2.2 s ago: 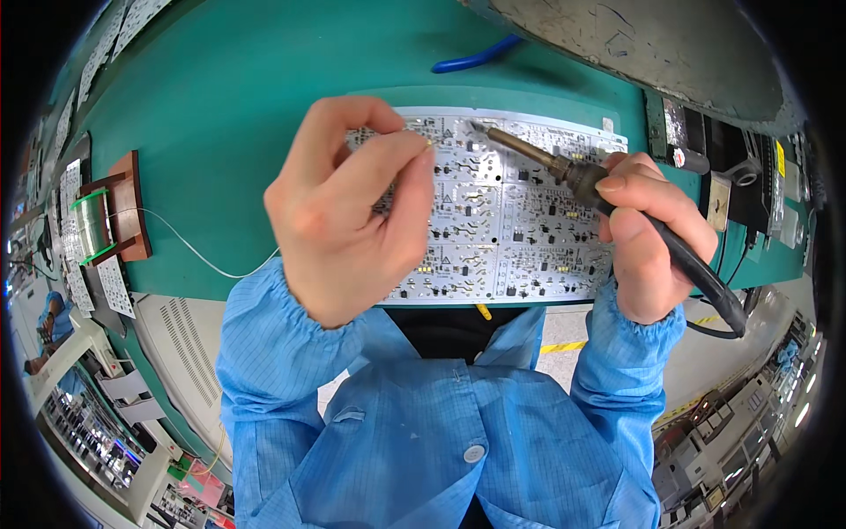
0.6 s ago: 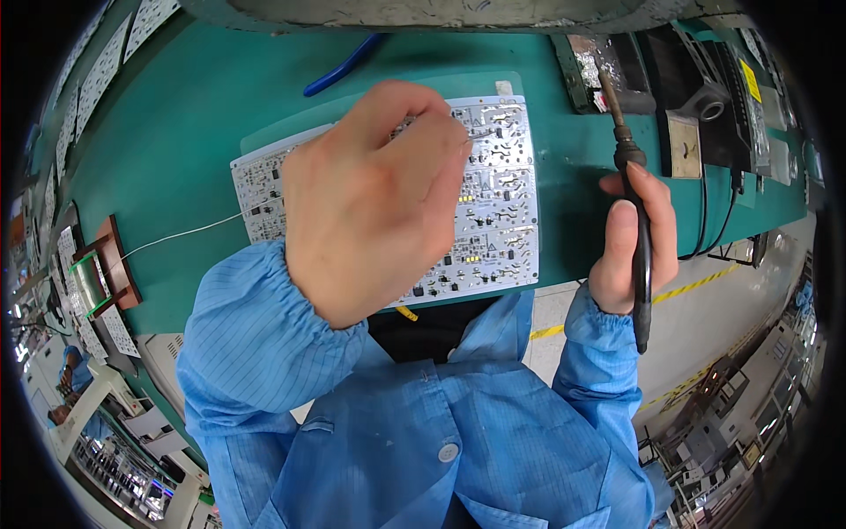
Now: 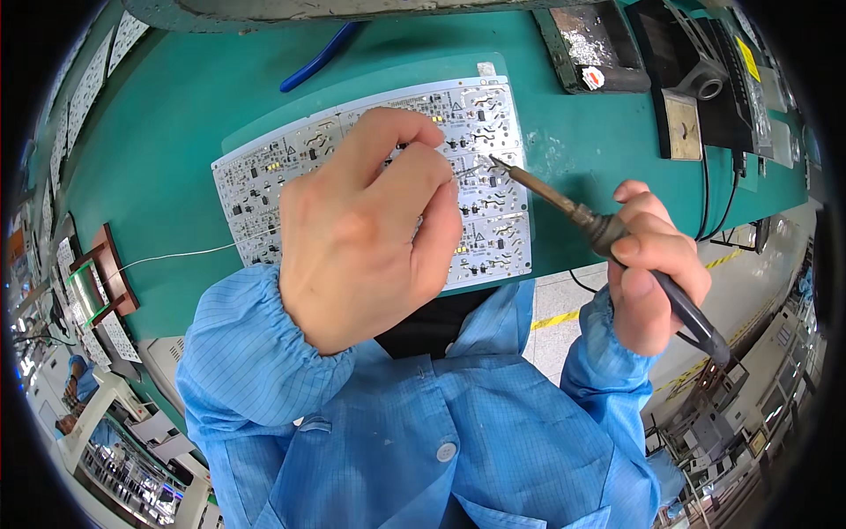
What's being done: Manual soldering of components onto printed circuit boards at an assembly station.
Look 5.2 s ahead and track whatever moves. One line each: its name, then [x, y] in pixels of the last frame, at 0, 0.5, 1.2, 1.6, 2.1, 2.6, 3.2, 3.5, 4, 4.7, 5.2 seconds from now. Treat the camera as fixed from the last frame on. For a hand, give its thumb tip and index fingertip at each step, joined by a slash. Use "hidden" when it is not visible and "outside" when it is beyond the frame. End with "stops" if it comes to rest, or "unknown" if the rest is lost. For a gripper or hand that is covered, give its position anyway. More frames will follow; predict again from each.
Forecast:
soldering iron: [611, 235] [614, 202] [629, 143] [581, 147] [651, 222] [649, 266] [635, 279] [634, 276] [635, 267] [648, 225] [645, 215]
white circuit board panel: [383, 192] [383, 192] [383, 192] [362, 209] [327, 354] [353, 371] [356, 379] [369, 371] [389, 372] [444, 339] [451, 325]
thin solder wire: [192, 253] [196, 261] [162, 314] [156, 334] stops
left hand: [431, 189]/[438, 181] [425, 190]/[433, 183] [202, 217]/[210, 202] [264, 223]/[244, 225] [195, 329]/[169, 327] [196, 352]/[171, 345] [216, 351]/[164, 361] [223, 319]/[185, 304] [248, 346]/[199, 335] [305, 375]/[208, 361] [321, 360]/[213, 359]
right hand: [627, 287]/[624, 246] [650, 239]/[628, 205] [609, 166]/[629, 124] [521, 193]/[578, 132] [529, 328]/[664, 225] [570, 299]/[630, 288] [566, 320]/[610, 304] [560, 318]/[611, 297] [588, 306]/[624, 291] [615, 268]/[645, 250] [622, 256]/[637, 232]

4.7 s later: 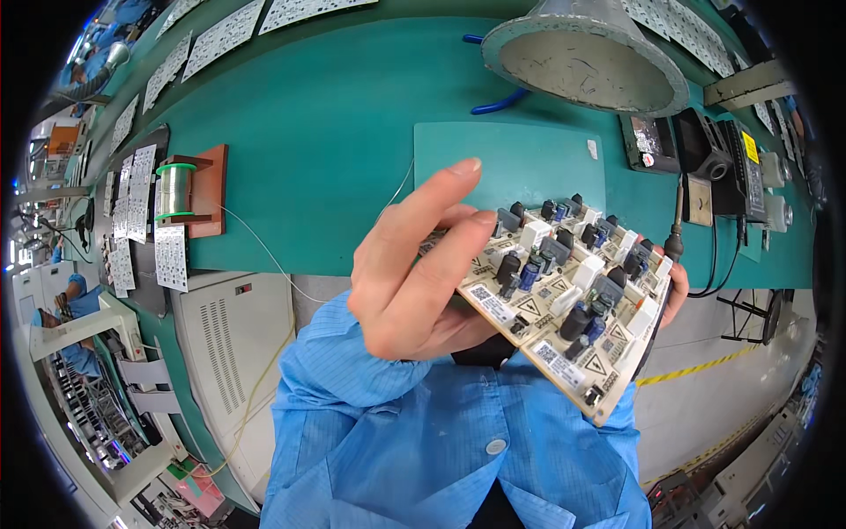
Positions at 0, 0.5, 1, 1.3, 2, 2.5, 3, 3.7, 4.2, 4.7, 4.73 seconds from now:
soldering iron: [673, 249] [671, 244] [669, 241] [672, 244] [685, 276] [649, 240] [644, 236] [636, 246] [633, 250] [653, 242] [655, 241]
white circuit board panel: [562, 284] [568, 278] [571, 282] [568, 275] [498, 250] [334, 146] outside outside [197, 51] stops
left hand: [523, 246]/[475, 209] [521, 250]/[481, 209] [527, 248]/[493, 214] [512, 246]/[477, 208] [453, 232]/[387, 210] [249, 141]/[224, 135] [500, 18]/outside outside [582, 9]/[568, 12] outside outside
right hand: [653, 277]/[671, 266] [657, 271]/[666, 256] [653, 267]/[665, 255] [654, 267]/[666, 257] [638, 292]/[670, 283] [602, 273]/[641, 252] [610, 261]/[637, 246] [594, 264]/[632, 255] [596, 271]/[629, 256] [622, 261]/[647, 245] [623, 262]/[649, 247]

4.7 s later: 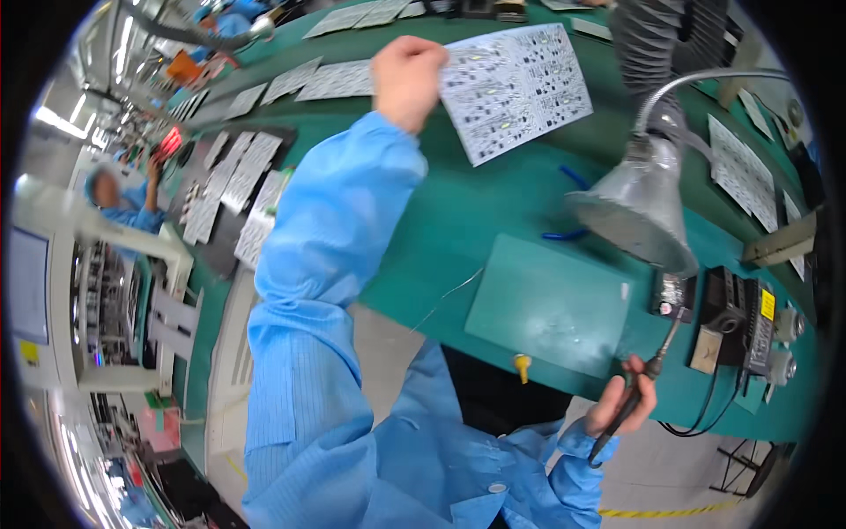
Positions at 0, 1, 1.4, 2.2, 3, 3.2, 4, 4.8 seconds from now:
soldering iron: [649, 373] [610, 363] [615, 361] [626, 340] [626, 339] [586, 343] [544, 323] [678, 337]
white circuit board panel: [516, 90] [566, 308] [561, 309] [568, 311] [563, 318] [555, 305] stops
thin solder wire: [444, 296] [353, 270] [360, 295] [358, 293] [363, 275] [368, 274] [365, 276] [367, 269]
left hand: [445, 55]/[446, 54] [466, 295]/[471, 286] [470, 333]/[481, 320] [466, 331]/[462, 327] [472, 315]/[470, 308] [481, 299]/[476, 297] [482, 302]/[474, 299] [474, 287]/[470, 287]
right hand: [617, 384]/[642, 376] [581, 370]/[597, 371] [583, 380]/[599, 370] [604, 365]/[625, 342] [603, 365]/[624, 344] [584, 370]/[597, 345] [543, 346]/[547, 331] [665, 353]/[681, 338]

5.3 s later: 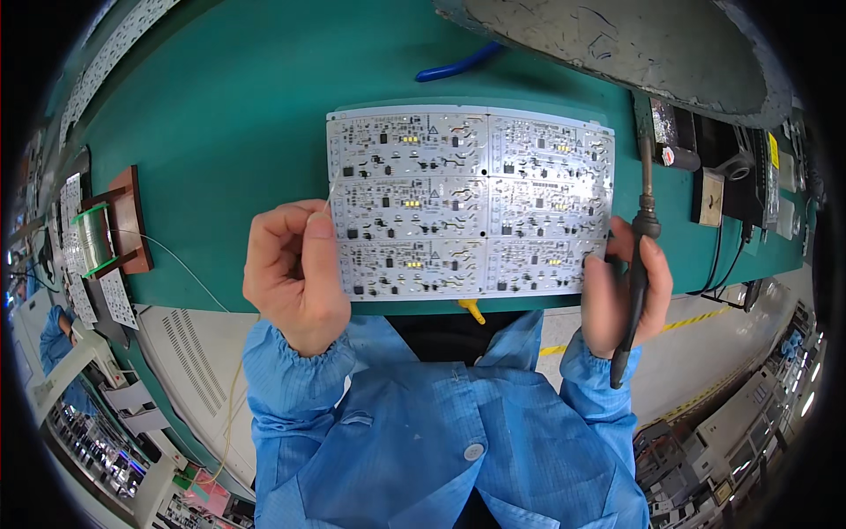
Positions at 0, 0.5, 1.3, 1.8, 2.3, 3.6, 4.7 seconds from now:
soldering iron: [645, 229] [640, 230] [628, 266] [586, 315] [692, 241] [684, 200] [680, 200]
thin solder wire: [189, 271] [192, 266] [217, 281] [218, 284] [215, 277] [314, 282] [314, 282]
left hand: [317, 217]/[316, 220] [348, 199]/[342, 204] [450, 274]/[455, 273] [450, 272]/[457, 273] [452, 264]/[458, 264] [415, 121]/[445, 111] [418, 133]/[441, 123]
right hand: [595, 264]/[648, 234] [610, 283]/[638, 236] [621, 337]/[634, 280] [589, 350]/[597, 324] [668, 293]/[688, 250] [668, 232]/[683, 201] [661, 232]/[678, 201]

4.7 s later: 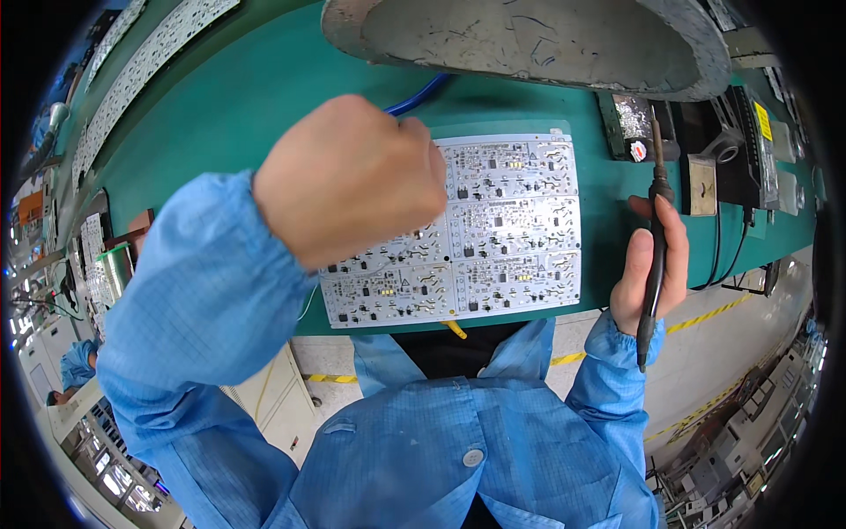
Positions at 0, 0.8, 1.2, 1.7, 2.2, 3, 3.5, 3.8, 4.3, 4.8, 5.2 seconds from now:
soldering iron: [660, 196] [662, 198] [647, 242] [640, 272] [644, 257] [647, 240] [646, 199] [645, 197] [668, 206] [672, 190] [668, 195]
thin solder wire: [308, 304] [200, 268] [223, 295] [270, 256] [272, 251] [272, 223] [270, 202] [276, 201] [273, 243] [204, 283] [203, 294]
left hand: [382, 169]/[401, 158] [327, 262]/[332, 252] [367, 289]/[379, 276] [504, 239]/[524, 236] [508, 235]/[520, 232] [512, 198]/[523, 198] [513, 167]/[523, 162] [513, 169]/[526, 165] [416, 170]/[430, 151] [253, 208]/[261, 180] [264, 217]/[276, 199]
right hand: [641, 232]/[658, 196] [641, 231]/[660, 199] [649, 290]/[653, 246] [660, 300]/[649, 275] [673, 282]/[654, 257] [678, 265]/[659, 237] [677, 217]/[655, 196] [678, 212]/[654, 192] [700, 234]/[682, 205] [657, 216]/[668, 182] [658, 215]/[668, 186]

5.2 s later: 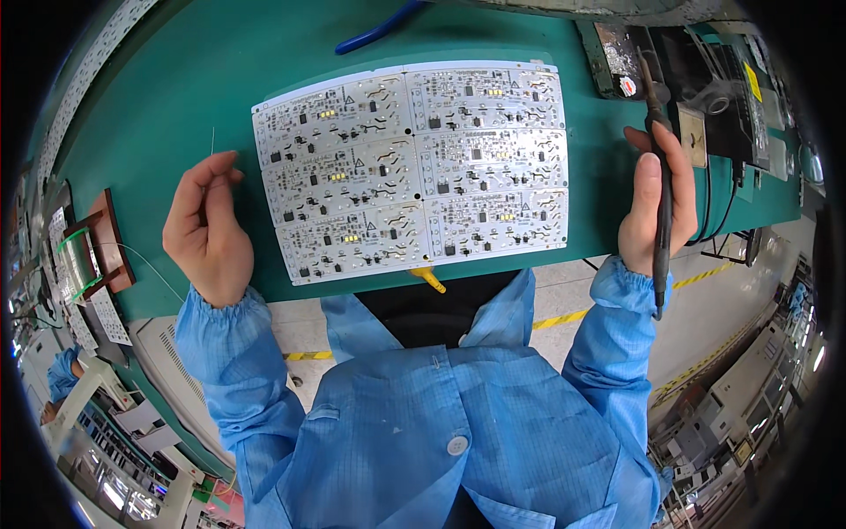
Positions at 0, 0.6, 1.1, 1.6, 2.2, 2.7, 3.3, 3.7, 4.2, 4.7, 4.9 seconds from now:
soldering iron: [658, 135] [645, 234] [580, 300] [578, 288] [644, 237] [659, 132] [619, 142] [657, 168] [700, 235] [685, 249] [680, 252]
white circuit board panel: [415, 167] [415, 167] [415, 167] [415, 167] [415, 167] [415, 167] [418, 165] [424, 252] [444, 273] [452, 293] [456, 295]
thin solder wire: [152, 268] [171, 273] [221, 313] [218, 315] [143, 264] [147, 260] [116, 288] stops
left hand: [213, 176]/[226, 156] [291, 269]/[291, 255] [424, 282]/[442, 269] [428, 278]/[442, 263] [220, 190]/[233, 162] [237, 179]/[248, 172] [287, 189]/[266, 190] [222, 273]/[188, 262] [264, 275]/[186, 278] [244, 275]/[187, 248] [253, 276]/[213, 255]
right hand: [650, 154]/[658, 127] [658, 301]/[658, 237] [596, 333]/[600, 304] [600, 320]/[602, 293] [673, 283]/[668, 244] [648, 165]/[661, 134] [562, 190]/[614, 152] [571, 222]/[656, 178] [587, 291]/[686, 256] [604, 305]/[664, 266] [589, 296]/[648, 277]

